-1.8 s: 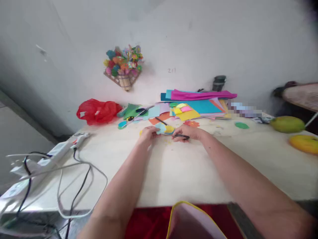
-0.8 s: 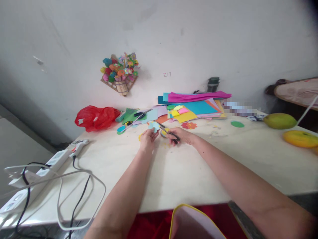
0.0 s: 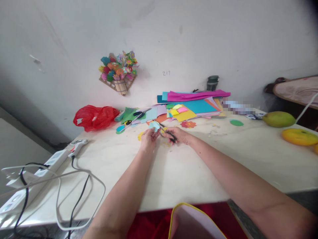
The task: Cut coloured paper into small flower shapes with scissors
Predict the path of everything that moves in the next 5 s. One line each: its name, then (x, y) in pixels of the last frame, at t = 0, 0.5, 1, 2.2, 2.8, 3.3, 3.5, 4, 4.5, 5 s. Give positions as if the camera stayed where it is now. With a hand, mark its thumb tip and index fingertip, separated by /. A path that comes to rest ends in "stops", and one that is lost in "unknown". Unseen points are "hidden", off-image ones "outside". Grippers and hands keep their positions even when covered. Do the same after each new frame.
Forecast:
black-handled scissors: (167, 132) (168, 133) (167, 132) (167, 133) (167, 133) (174, 126) (174, 122) (171, 126) (171, 124) (178, 132)
light blue paper flower: (154, 126) (154, 126) (154, 126) (154, 126) (154, 126) (154, 126) (162, 130) (165, 135) (162, 131) (153, 127)
left hand: (155, 129)/(153, 127) (154, 129)/(153, 128) (154, 129)/(153, 128) (155, 128)/(152, 129) (155, 129)/(153, 129) (154, 128)/(151, 131) (162, 132)/(158, 134) (165, 136)/(162, 136) (162, 132)/(160, 132) (153, 129)/(149, 130)
right hand: (162, 135)/(164, 137) (162, 136)/(165, 137) (162, 137)/(165, 137) (161, 135)/(163, 137) (161, 137)/(164, 137) (169, 131)/(172, 129) (170, 130)/(172, 124) (168, 133)/(167, 127) (165, 130)/(168, 125) (176, 136)/(180, 138)

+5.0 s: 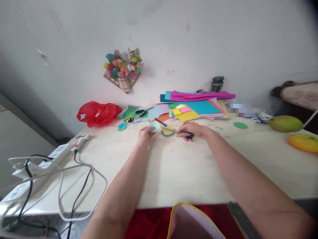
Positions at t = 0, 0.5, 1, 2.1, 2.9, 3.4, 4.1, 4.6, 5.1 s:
light blue paper flower: (155, 126) (159, 130) (160, 129) (160, 129) (160, 129) (161, 130) (161, 130) (157, 127) (154, 124)
left hand: (154, 127)/(151, 128) (158, 130)/(157, 130) (160, 131)/(158, 130) (159, 131)/(157, 130) (159, 131)/(157, 131) (160, 131)/(157, 133) (161, 132)/(156, 132) (157, 128)/(153, 130) (154, 126)/(152, 127)
right hand: (177, 136)/(181, 138) (179, 141)/(179, 142) (175, 142)/(175, 142) (173, 142)/(174, 141) (174, 142)/(174, 142) (175, 144)/(174, 142) (175, 143)/(172, 142) (176, 142)/(176, 143) (173, 136)/(176, 138)

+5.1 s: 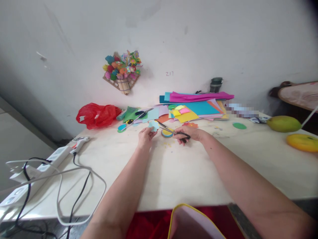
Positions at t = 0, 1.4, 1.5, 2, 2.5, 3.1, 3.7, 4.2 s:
light blue paper flower: (154, 125) (159, 130) (159, 131) (160, 131) (160, 131) (160, 130) (159, 130) (156, 128)
left hand: (154, 127)/(152, 129) (157, 132)/(156, 131) (157, 131)/(156, 130) (158, 133)/(157, 132) (158, 132)/(157, 131) (158, 132)/(157, 131) (157, 131)/(156, 130) (155, 129)/(154, 129)
right hand: (173, 138)/(176, 139) (176, 143)/(176, 142) (176, 143)/(176, 142) (176, 144)/(176, 143) (176, 144)/(175, 143) (175, 144)/(175, 143) (174, 144)/(175, 142) (178, 141)/(180, 142)

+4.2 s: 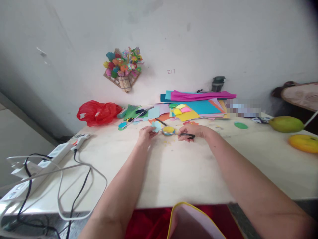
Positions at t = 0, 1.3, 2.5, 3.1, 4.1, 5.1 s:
black-handled scissors: (182, 134) (171, 130) stops
right hand: (179, 140)/(181, 141) (166, 132)/(169, 136) stops

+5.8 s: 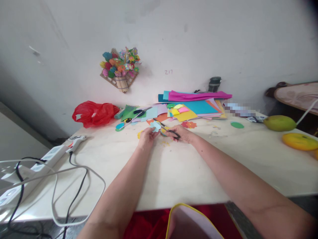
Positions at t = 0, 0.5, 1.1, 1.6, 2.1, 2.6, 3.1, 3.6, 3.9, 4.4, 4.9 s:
black-handled scissors: (169, 131) (170, 130) (178, 121) (172, 122) (171, 123) (171, 124) (170, 130) (171, 130) (171, 130) (168, 133) (167, 133)
light blue paper flower: (156, 126) (156, 126) (159, 127) (164, 130) (164, 132) (163, 132) (156, 126) stops
left hand: (155, 128)/(153, 127) (155, 128)/(152, 129) (158, 128)/(154, 130) (163, 131)/(161, 133) (165, 132)/(162, 133) (163, 131)/(159, 134) (156, 126)/(153, 130) stops
right hand: (165, 134)/(166, 137) (165, 134)/(168, 137) (173, 127)/(174, 122) (167, 130)/(168, 123) (167, 132)/(167, 125) (166, 132)/(168, 126) (165, 132)/(167, 136) (166, 134)/(166, 135) (165, 133)/(168, 136) (164, 131)/(165, 135) (164, 130)/(163, 135)

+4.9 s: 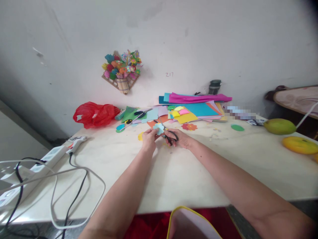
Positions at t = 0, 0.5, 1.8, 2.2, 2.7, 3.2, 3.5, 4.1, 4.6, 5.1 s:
black-handled scissors: (167, 135) (166, 134) (166, 133) (165, 133) (165, 133) (165, 133) (165, 132) (172, 129) (170, 132) (170, 133)
right hand: (164, 132)/(164, 137) (163, 133)/(162, 137) (161, 133)/(164, 138) (161, 133)/(163, 138) (160, 134)/(162, 137) (159, 135)/(162, 137) (160, 136)/(163, 137) (168, 130)/(171, 134) (166, 135)/(169, 137) (165, 134)/(167, 138)

